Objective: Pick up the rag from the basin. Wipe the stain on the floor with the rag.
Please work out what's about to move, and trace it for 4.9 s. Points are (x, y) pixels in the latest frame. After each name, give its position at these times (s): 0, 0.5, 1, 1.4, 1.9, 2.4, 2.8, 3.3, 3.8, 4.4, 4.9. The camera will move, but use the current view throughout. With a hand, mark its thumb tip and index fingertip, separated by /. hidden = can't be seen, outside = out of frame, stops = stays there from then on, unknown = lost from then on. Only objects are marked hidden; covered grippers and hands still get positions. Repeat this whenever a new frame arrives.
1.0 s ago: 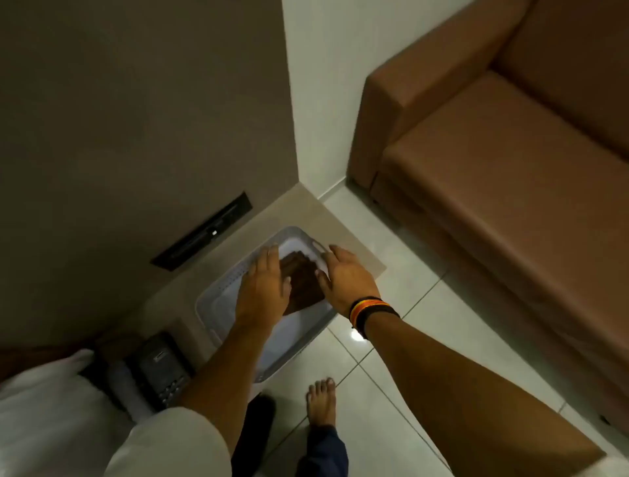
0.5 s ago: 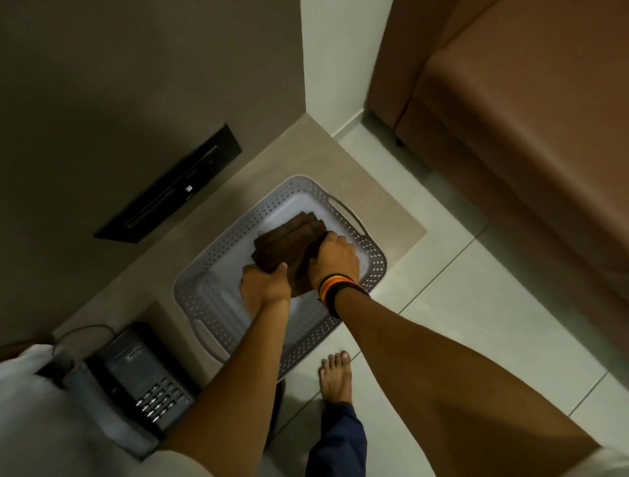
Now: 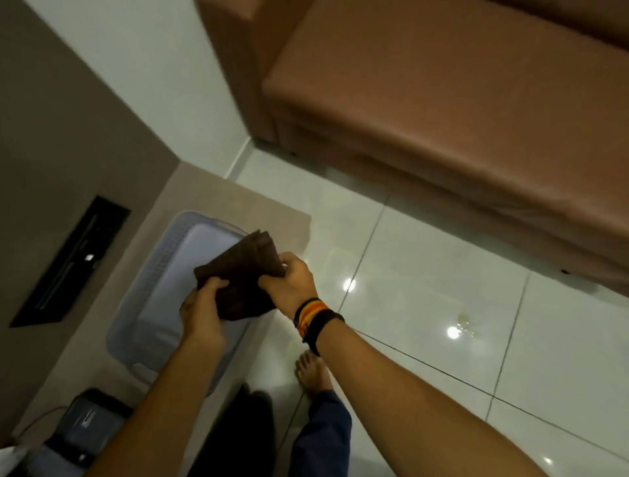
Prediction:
folded dark brown rag: (242, 276) (469, 348) (470, 355) (471, 343) (487, 328) (496, 316) (491, 324) (470, 347) (459, 355) (446, 381) (450, 389)
left hand: (226, 282)/(226, 275) (458, 345)/(441, 341) (444, 346)/(429, 329) (438, 347)/(436, 292) (433, 344)/(433, 291) (432, 345)/(434, 292) (433, 344)/(437, 291) (432, 344)/(435, 291) (431, 344)/(435, 292) (426, 331)/(435, 297) (446, 380)/(443, 374)
right hand: (265, 281)/(265, 272) (490, 365)/(486, 352) (481, 371)/(504, 374) (465, 324)/(485, 337) (476, 312)/(495, 313) (484, 303)/(500, 299) (479, 314)/(494, 305) (455, 342)/(465, 329) (444, 348)/(455, 336) (431, 376)/(449, 365) (440, 398)/(441, 400)

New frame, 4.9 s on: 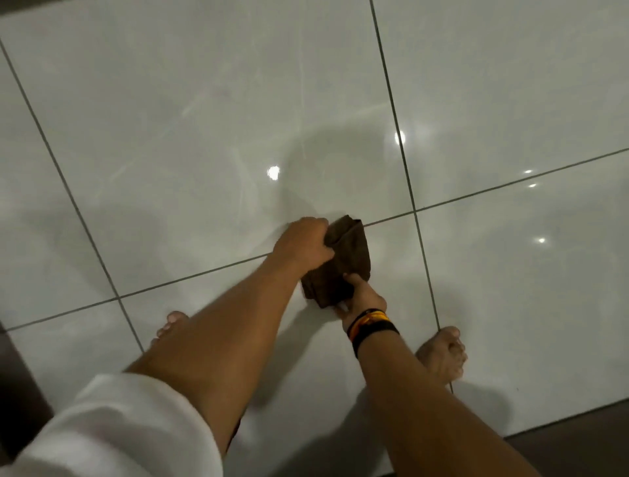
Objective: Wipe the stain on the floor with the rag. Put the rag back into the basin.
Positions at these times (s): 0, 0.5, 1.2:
folded dark brown rag: (338, 262) (166, 312) hidden
left hand: (328, 252)/(323, 243) (104, 298)/(134, 277) unknown
right hand: (339, 280)/(342, 280) (262, 285)/(263, 261) unknown

